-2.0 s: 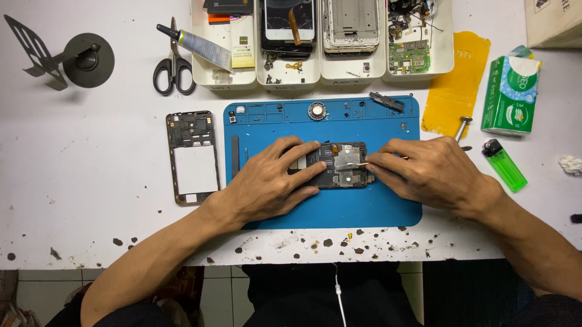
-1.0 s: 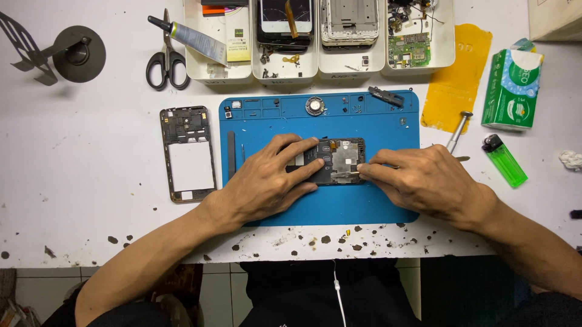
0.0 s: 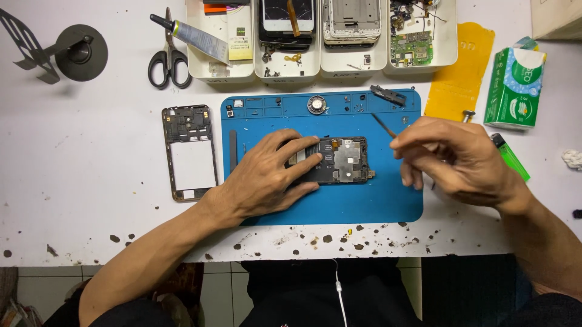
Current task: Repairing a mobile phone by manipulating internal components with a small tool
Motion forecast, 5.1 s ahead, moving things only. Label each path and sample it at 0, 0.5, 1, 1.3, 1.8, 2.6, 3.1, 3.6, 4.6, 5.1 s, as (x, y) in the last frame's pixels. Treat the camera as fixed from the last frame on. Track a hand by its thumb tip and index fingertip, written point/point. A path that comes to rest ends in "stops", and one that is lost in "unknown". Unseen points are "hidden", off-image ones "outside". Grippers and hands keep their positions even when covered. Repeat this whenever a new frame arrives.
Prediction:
thin brass-colored metal pry tool: (391, 134) (439, 120) (418, 117) (411, 117) (401, 124) (403, 139) (402, 136) (392, 147) (385, 147) (378, 137)
left hand: (319, 186)/(318, 156) (315, 189)/(312, 144) stops
right hand: (405, 155)/(393, 148) (405, 138)/(390, 138) (382, 132)/(376, 128) (377, 133)/(372, 129) (370, 138)/(364, 133) (414, 146)/(399, 131) (410, 145)/(393, 132) (417, 162)/(395, 140) (403, 157)/(389, 144) (395, 141)/(381, 132)

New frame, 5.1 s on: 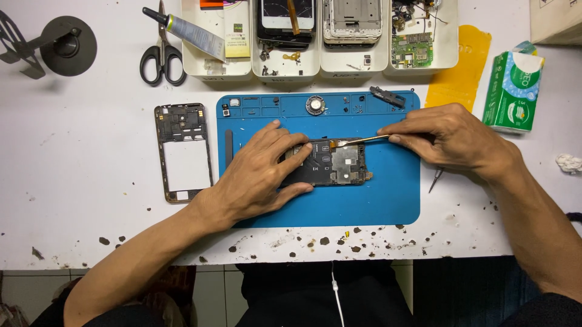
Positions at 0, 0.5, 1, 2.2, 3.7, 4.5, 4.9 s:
thin brass-colored metal pry tool: (376, 138) (372, 140) (369, 142) (370, 143) (366, 141) stops
right hand: (394, 143)/(379, 134) (396, 143)/(378, 135) (391, 147)/(376, 135) (388, 149)/(375, 137) (399, 140)/(376, 132) (392, 142)/(374, 136) (385, 152)/(371, 138)

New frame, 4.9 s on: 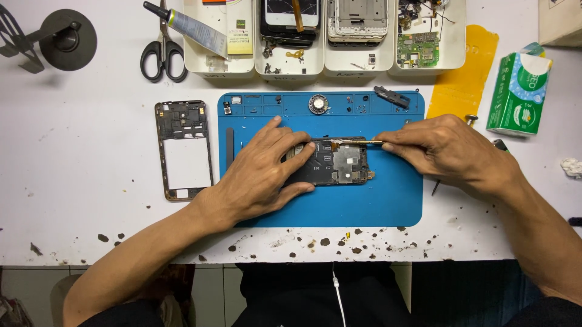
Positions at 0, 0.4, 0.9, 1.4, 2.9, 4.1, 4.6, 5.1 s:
thin brass-colored metal pry tool: (368, 143) (361, 142) (357, 145) (354, 144) (353, 143) (349, 141) (347, 141) (344, 141)
left hand: (314, 189)/(314, 146) (313, 189)/(314, 150) (312, 190)/(314, 149) (297, 189)/(302, 152) stops
right hand: (388, 153)/(375, 138) (386, 148)/(369, 130) (372, 147)/(364, 135) (368, 150)/(363, 141) (377, 151)/(365, 137) (366, 145)/(357, 137) stops

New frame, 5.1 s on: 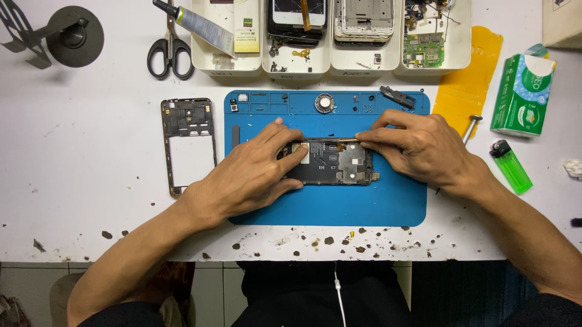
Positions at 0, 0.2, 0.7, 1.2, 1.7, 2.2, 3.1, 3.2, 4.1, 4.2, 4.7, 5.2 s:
thin brass-colored metal pry tool: (349, 140) (349, 140) (345, 139) (342, 139) stops
left hand: (299, 188)/(306, 148) (300, 187)/(307, 147) (298, 187)/(306, 148) (299, 188)/(307, 147) (292, 189)/(298, 150) stops
right hand: (368, 143)/(359, 135) (369, 144)/(359, 135) (369, 142)/(357, 135) (366, 141)/(354, 134) (367, 145)/(354, 134) (369, 147)/(356, 137) (370, 151)/(353, 134) (374, 149)/(358, 136) (366, 149)/(352, 137) stops

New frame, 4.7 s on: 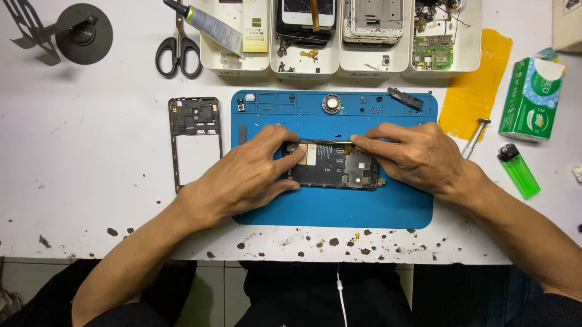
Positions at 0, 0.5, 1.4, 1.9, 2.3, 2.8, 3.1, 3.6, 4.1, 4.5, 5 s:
thin brass-colored metal pry tool: (344, 143) (346, 143) (357, 142) (355, 143) (354, 144) (358, 144) (357, 144) (360, 145) (363, 143) (358, 141) (356, 144)
right hand: (369, 148)/(354, 137) (374, 149)/(357, 136) (383, 143)/(362, 136) (373, 143)/(364, 144) (370, 143)/(364, 145) (374, 142)/(370, 144) (373, 142)/(372, 149) (373, 144)/(370, 147) (386, 139)/(379, 145) (373, 137)/(370, 143) (378, 145)/(372, 145)

